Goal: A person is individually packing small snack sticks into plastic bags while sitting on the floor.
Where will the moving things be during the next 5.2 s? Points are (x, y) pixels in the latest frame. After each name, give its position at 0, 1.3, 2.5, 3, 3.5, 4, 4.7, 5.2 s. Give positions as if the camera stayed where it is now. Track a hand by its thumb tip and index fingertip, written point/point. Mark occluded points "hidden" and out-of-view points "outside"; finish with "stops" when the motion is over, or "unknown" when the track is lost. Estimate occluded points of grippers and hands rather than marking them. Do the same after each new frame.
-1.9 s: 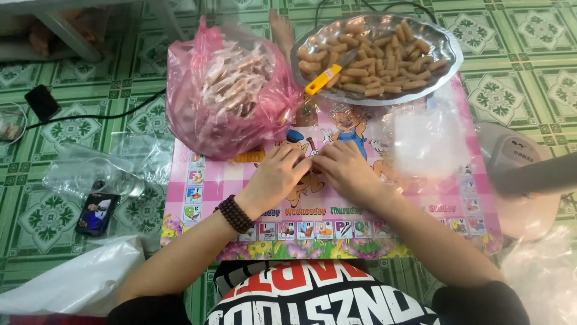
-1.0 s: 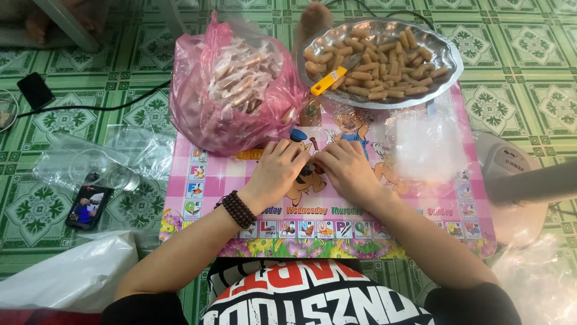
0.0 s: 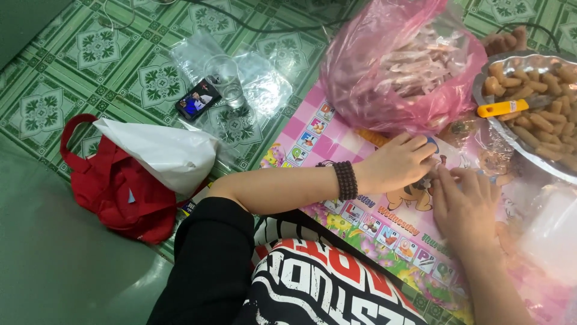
brown snack stick: (436, 166) (444, 166) (449, 179) (449, 173) (469, 181) (463, 188) (457, 191) (461, 203)
thin translucent wrapping paper: (448, 158) (463, 159) (462, 166) (457, 165) (469, 181) (463, 188) (457, 191) (461, 203)
left hand: (423, 168)/(431, 158) (434, 166)/(445, 159) (435, 187)/(447, 176) (433, 176)/(447, 166) (468, 183)/(475, 173) (467, 182)/(476, 175) (469, 181)/(480, 181) (465, 216)/(500, 198)
right hand: (437, 181)/(439, 165) (449, 184)/(449, 168) (444, 195)/(456, 174) (448, 189)/(461, 168) (465, 195)/(463, 184) (460, 200)/(446, 191) (452, 201)/(442, 190) (461, 204)/(442, 199)

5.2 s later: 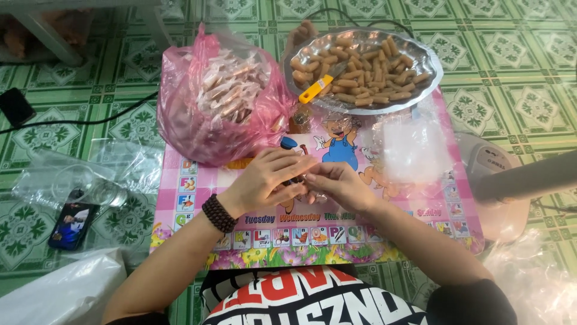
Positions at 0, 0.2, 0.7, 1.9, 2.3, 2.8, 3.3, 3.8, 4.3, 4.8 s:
brown snack stick: (305, 177) (307, 175) (304, 171) (302, 174) (298, 174) (300, 173) (301, 177) (305, 194) (305, 170) (307, 171)
thin translucent wrapping paper: (305, 177) (307, 175) (304, 171) (302, 174) (298, 174) (300, 173) (301, 177) (305, 194) (305, 170) (307, 171)
left hand: (305, 187)/(317, 160) (301, 176)/(314, 163) (302, 174)/(310, 162) (297, 166)/(301, 161) (296, 164)/(299, 160) (298, 167)/(300, 164) (300, 169)/(304, 166) (306, 187)/(310, 196) (302, 166)/(306, 162) (308, 174)/(308, 165)
right hand: (309, 176)/(301, 180) (311, 174)/(300, 181) (306, 176)/(299, 178) (302, 185)/(300, 185) (301, 196)/(298, 193) (298, 200)/(302, 191) (300, 192)/(306, 192) (313, 204)/(311, 202) (304, 185)/(304, 167) (301, 182)/(302, 168)

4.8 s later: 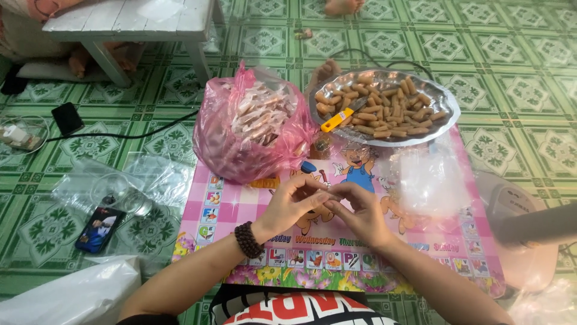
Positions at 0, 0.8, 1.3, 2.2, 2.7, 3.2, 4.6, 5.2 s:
brown snack stick: (326, 194) (312, 183) (309, 174) (311, 172) (311, 173) (314, 178) (310, 173) (310, 172)
thin translucent wrapping paper: (326, 194) (312, 183) (309, 174) (311, 172) (311, 173) (314, 178) (310, 173) (310, 172)
clear plastic wrapper: hidden hidden hidden (378, 159) (353, 181) (320, 198) (354, 146) (351, 150)
left hand: (327, 197)/(328, 188) (311, 188)/(317, 178) (304, 176)/(307, 167) (305, 174)/(307, 166) (308, 176)/(309, 166) (308, 178)/(315, 172) (306, 175)/(311, 167) (305, 174)/(310, 165)
right hand: (320, 204)/(323, 190) (380, 172)/(393, 157) (403, 166)/(414, 167) (374, 157)/(376, 165) (371, 176)/(362, 167) (329, 221)/(314, 198) (349, 176)/(353, 154) (354, 174)/(346, 155)

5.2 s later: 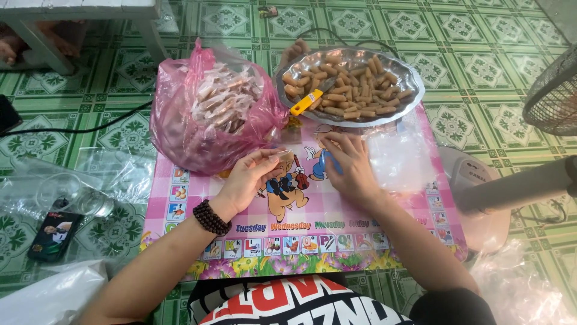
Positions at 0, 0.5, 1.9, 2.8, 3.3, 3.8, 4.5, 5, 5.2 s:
brown snack stick: (283, 157) (281, 165) (295, 177) (291, 180) (291, 183) (295, 185) (300, 183) (295, 175) (296, 177)
clear plastic wrapper: (323, 132) (316, 134) (297, 167) (295, 168) (293, 184) (295, 188) (300, 185) (295, 176) (296, 179)
left hand: (278, 159)/(283, 150) (268, 157)/(277, 150) (296, 182)/(294, 163) (292, 184)/(282, 140) (290, 185)/(289, 145) (296, 187)/(293, 153) (297, 187)/(295, 185) (292, 179)/(287, 176) (288, 177)/(291, 175)
right hand: (328, 157)/(318, 138) (345, 150)/(338, 130) (305, 184)/(302, 158) (304, 183)/(302, 169) (297, 183)/(296, 177) (302, 186)/(303, 179) (309, 178)/(309, 175) (301, 181)/(300, 176) (304, 181)/(299, 179)

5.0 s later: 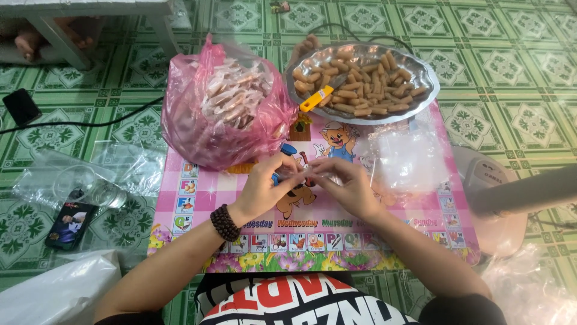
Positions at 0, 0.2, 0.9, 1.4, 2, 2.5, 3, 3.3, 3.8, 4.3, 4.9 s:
brown snack stick: (306, 172) (306, 175) (306, 179) (305, 180) (307, 177) (303, 177) (306, 179) (305, 178) (301, 191) (299, 202) (303, 195)
clear plastic wrapper: (306, 174) (306, 177) (306, 181) (305, 181) (307, 178) (303, 178) (306, 179) (305, 178) (301, 191) (299, 202) (303, 195)
left hand: (303, 177)/(298, 173) (298, 175)/(301, 173) (300, 185)/(297, 184) (295, 175)/(302, 169) (303, 185)/(300, 180) (299, 182)/(295, 175) (300, 173)/(295, 173) (293, 172)/(299, 171) (295, 195)/(299, 172) (300, 220)/(309, 185) (302, 196)/(298, 208)
right hand: (311, 179)/(310, 174) (314, 179)/(309, 177) (314, 182)/(311, 183) (314, 177)/(309, 174) (316, 175)/(308, 170) (309, 182)/(310, 174) (308, 184)/(311, 177) (312, 180)/(314, 171) (318, 192)/(319, 204) (311, 203)/(310, 198) (317, 187)/(306, 186)

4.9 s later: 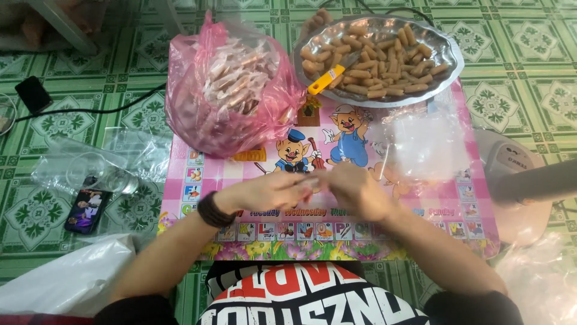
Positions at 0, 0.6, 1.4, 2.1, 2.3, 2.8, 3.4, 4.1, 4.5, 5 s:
brown snack stick: (309, 182) (319, 174) (316, 177) (316, 177) (323, 175) (314, 175) (278, 132) hidden hidden hidden
clear plastic wrapper: (309, 182) (319, 174) (316, 177) (316, 177) (323, 175) (314, 175) (278, 132) hidden hidden hidden
clear plastic wrapper: (391, 158) (391, 158) (391, 158) (391, 158) (391, 158) (391, 158) (391, 158) (370, 125) (370, 134) (336, 148)
left hand: (309, 184)/(305, 196) (309, 171)/(315, 158) (307, 173)/(321, 161) (314, 190)/(320, 170) (319, 188)/(324, 165) (297, 154)/(320, 154) (274, 135)/(280, 136) (340, 124)/(349, 112) (339, 139)/(339, 133) (303, 140)/(308, 144)
right hand: (325, 175)/(312, 174) (328, 163)/(327, 188) (324, 163)/(325, 193) (327, 164)/(326, 190) (334, 160)/(336, 184) (323, 183)/(314, 164) (355, 201)/(346, 174) (391, 210)/(386, 194) (434, 219)/(426, 210) (411, 204)/(410, 201)

